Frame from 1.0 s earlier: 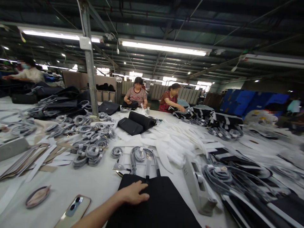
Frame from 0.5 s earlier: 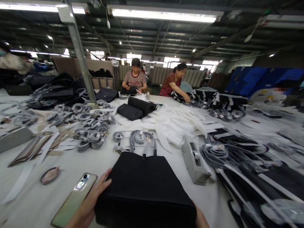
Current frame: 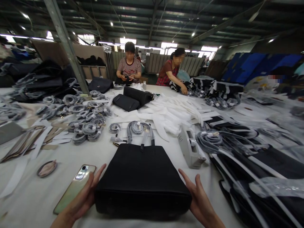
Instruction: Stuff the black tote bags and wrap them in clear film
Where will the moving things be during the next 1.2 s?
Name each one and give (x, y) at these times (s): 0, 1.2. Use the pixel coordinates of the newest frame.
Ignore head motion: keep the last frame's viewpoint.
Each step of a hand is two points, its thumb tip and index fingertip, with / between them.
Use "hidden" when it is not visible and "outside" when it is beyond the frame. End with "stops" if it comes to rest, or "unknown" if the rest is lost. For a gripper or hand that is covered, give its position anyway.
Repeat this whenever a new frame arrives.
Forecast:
left hand: (93, 169)/(106, 165) (107, 203)/(111, 172)
right hand: (197, 172)/(179, 169) (178, 205)/(171, 180)

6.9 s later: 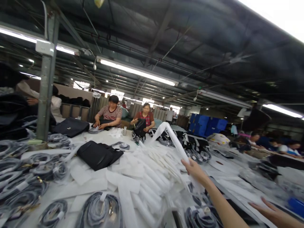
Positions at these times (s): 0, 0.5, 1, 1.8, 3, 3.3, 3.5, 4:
white foam roll in clear film: (177, 142) (185, 152) (185, 189) outside outside outside outside outside
right hand: (183, 159)/(183, 161) (187, 176)/(184, 174) (184, 203)/(174, 189) outside outside outside outside outside

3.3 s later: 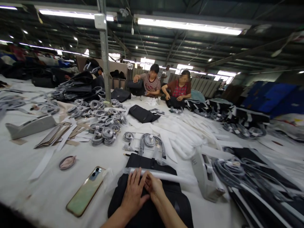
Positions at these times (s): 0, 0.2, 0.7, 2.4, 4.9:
black tote bag: (150, 195) (150, 194) (147, 193) (148, 189) (151, 183)
white foam roll in clear film: (159, 175) (162, 177) (200, 157) (146, 171) (170, 103)
left hand: (145, 193)/(147, 173) (146, 193)/(149, 173) (146, 191)/(148, 177) (116, 151)/(118, 152) (136, 131)/(139, 125)
right hand: (146, 170)/(149, 174) (148, 170)/(149, 174) (173, 153)/(174, 156) (161, 180)/(157, 174) (165, 190)/(164, 184)

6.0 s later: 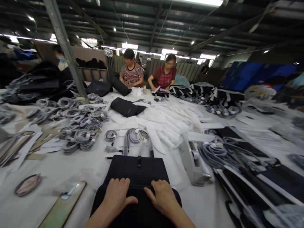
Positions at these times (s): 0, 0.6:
left hand: (137, 197)/(128, 186) (139, 191)/(125, 185)

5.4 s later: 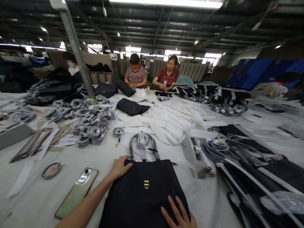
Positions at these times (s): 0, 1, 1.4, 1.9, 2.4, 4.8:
black tote bag: (145, 196) (144, 189) (143, 187) (139, 197) (143, 196) hidden
white foam roll in clear film: hidden (100, 177) (99, 179) (101, 186) (108, 175) hidden
left hand: (130, 161)/(128, 155) (94, 171)/(93, 171) (44, 163)/(47, 170) (105, 180)/(103, 180) (111, 178)/(112, 175) unknown

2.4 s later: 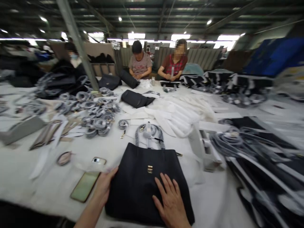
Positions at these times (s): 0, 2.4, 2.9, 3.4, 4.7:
black tote bag: (148, 187) hidden (152, 159) hidden (155, 171)
white wrapping strip: (166, 126) (169, 125) (185, 146) (220, 190) (200, 177)
right hand: (154, 195)/(154, 178) (169, 134)/(171, 130) unknown

